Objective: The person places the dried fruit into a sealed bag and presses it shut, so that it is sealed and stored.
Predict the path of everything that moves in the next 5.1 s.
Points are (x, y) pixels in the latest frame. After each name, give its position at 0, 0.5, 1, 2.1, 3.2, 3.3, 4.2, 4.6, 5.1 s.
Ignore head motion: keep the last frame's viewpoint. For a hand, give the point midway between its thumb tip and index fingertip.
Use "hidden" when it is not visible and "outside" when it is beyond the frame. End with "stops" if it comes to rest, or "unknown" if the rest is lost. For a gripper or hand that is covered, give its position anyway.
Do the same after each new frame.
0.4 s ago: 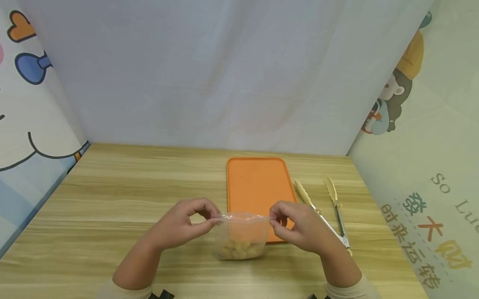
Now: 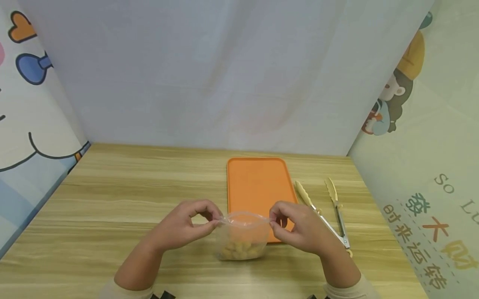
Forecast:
right hand: (269, 219) (264, 219) (262, 220) (259, 221) (253, 216) stops

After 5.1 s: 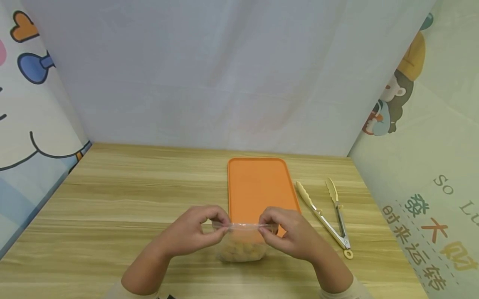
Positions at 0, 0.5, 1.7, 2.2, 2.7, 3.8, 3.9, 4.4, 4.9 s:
clear zip bag of yellow dried fruit: (243, 243) (243, 243) (248, 251) (248, 252) (248, 252) stops
left hand: (226, 227) (227, 227) (233, 234) (233, 235) (235, 236) (237, 238) (237, 238) (236, 238) (241, 239)
right hand: (257, 225) (256, 226) (258, 234) (258, 234) (255, 235) (252, 237) stops

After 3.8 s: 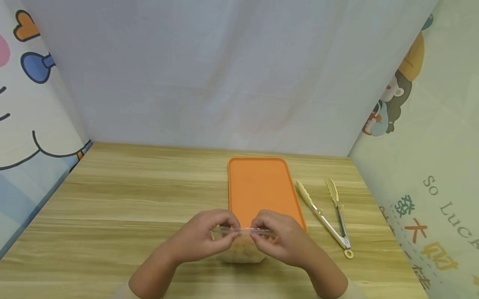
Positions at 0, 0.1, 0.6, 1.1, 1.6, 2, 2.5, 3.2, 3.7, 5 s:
left hand: (234, 230) (234, 230) (233, 230) (238, 231) (240, 232) (240, 233) (241, 233) (236, 227) (228, 223) (223, 219)
right hand: (248, 230) (248, 230) (247, 230) (245, 230) (245, 231) (246, 232) (249, 232) (254, 226) (259, 222) (270, 217)

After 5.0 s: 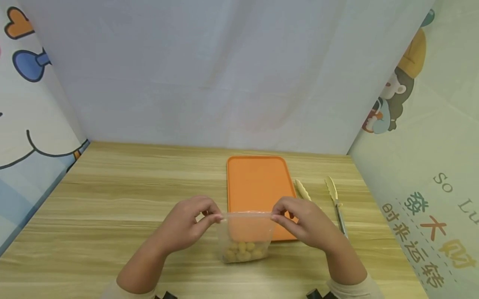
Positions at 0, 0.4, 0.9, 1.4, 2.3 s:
clear zip bag of yellow dried fruit: (245, 238) (247, 236) (248, 233) (244, 233) (219, 229)
left hand: (219, 216) (220, 215) (219, 216) (215, 213) (196, 200)
right hand: (268, 215) (270, 214) (272, 214) (270, 214) (250, 202)

